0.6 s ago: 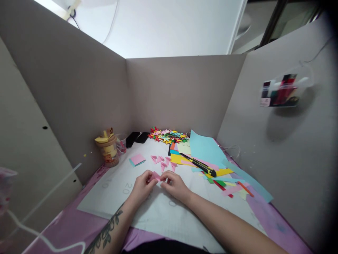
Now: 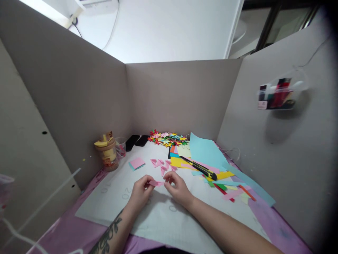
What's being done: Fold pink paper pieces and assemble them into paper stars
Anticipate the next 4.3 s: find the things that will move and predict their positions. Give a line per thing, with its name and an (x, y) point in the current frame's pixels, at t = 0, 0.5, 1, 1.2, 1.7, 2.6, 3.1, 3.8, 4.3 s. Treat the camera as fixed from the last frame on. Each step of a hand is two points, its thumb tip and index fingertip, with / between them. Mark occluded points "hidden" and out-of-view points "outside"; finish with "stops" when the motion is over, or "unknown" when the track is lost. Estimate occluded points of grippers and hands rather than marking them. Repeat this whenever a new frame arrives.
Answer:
folded pink paper piece: (156, 183) (159, 185) (157, 188) (157, 189) (159, 194) (158, 189) (156, 185) (156, 181) (154, 181)
left hand: (153, 184)/(155, 184) (153, 188)/(159, 189) (150, 182)/(154, 176) (149, 175)/(153, 175) (161, 186)/(160, 187) (159, 187)/(159, 185) (155, 182)/(154, 177) (151, 174)/(157, 175) (158, 181)/(155, 181)

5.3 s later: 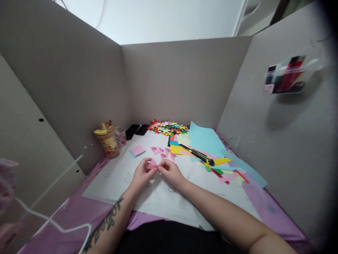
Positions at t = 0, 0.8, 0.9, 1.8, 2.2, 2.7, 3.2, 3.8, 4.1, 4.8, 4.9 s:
folded pink paper piece: (153, 164) (161, 151) (162, 151) (163, 154) (168, 153) (169, 154) (169, 153) (169, 155) stops
left hand: (158, 168)/(153, 160) (165, 154)/(159, 149) (165, 154)/(159, 149) (165, 156)/(161, 151) (166, 155)/(167, 157) (167, 158)/(168, 158) (169, 159)/(169, 157) (168, 158)/(164, 157) (169, 159)/(166, 158) (168, 160)/(167, 163) (168, 161)/(167, 164)
right hand: (159, 168)/(160, 169) (165, 157)/(169, 155) (165, 158)/(169, 156) (165, 160)/(168, 158) (169, 157)/(169, 156) (170, 156)/(170, 155) (170, 156)/(172, 156) (167, 157)/(168, 157) (168, 156)/(169, 156) (167, 156)/(170, 157) (170, 154)/(173, 156)

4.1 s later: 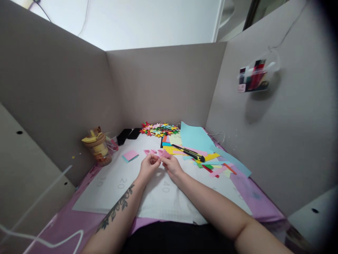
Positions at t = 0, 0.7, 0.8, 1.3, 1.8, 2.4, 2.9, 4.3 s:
right hand: (160, 157)/(162, 158) (160, 158)/(162, 159) (162, 156)/(165, 157) (160, 157)/(161, 158) (167, 150)/(170, 152) (163, 157)/(164, 157) stops

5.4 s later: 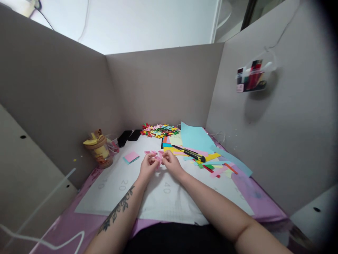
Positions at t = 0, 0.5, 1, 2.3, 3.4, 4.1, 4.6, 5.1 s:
left hand: (159, 161)/(155, 156) (160, 161)/(157, 158) (153, 157)/(149, 156) (160, 160)/(160, 159) (160, 162)/(160, 159) (156, 160)/(157, 158) (158, 162)/(157, 160) (160, 161)/(159, 162)
right hand: (163, 159)/(163, 157) (162, 160)/(164, 163) (158, 166)/(159, 169) (161, 161)/(161, 161) (165, 162)/(161, 154) (163, 157)/(161, 158) (162, 161)/(163, 159) (163, 157)/(163, 159)

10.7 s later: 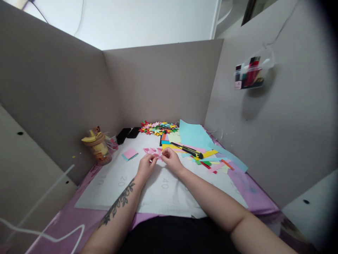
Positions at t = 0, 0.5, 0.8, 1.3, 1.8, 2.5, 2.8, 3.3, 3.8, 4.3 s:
folded pink paper piece: (158, 157) (158, 156) (158, 157) (160, 155) (159, 160) (169, 147) (168, 150) (161, 159) hidden hidden
left hand: (156, 158)/(157, 160) (154, 155)/(154, 158) (158, 158)/(158, 162) (154, 156)/(154, 160) (158, 158)/(156, 155) (157, 159)/(155, 155) (144, 152)/(141, 150) (142, 152)/(140, 151) (133, 155)/(133, 157) (133, 156)/(131, 159)
right hand: (162, 156)/(163, 155) (163, 155)/(164, 154) (160, 157)/(161, 155) (164, 152)/(166, 150) (161, 159)/(161, 155) (172, 146)/(175, 145) (170, 149)/(172, 148) (163, 159)/(161, 160) (157, 166)/(159, 160) (157, 167)/(155, 162)

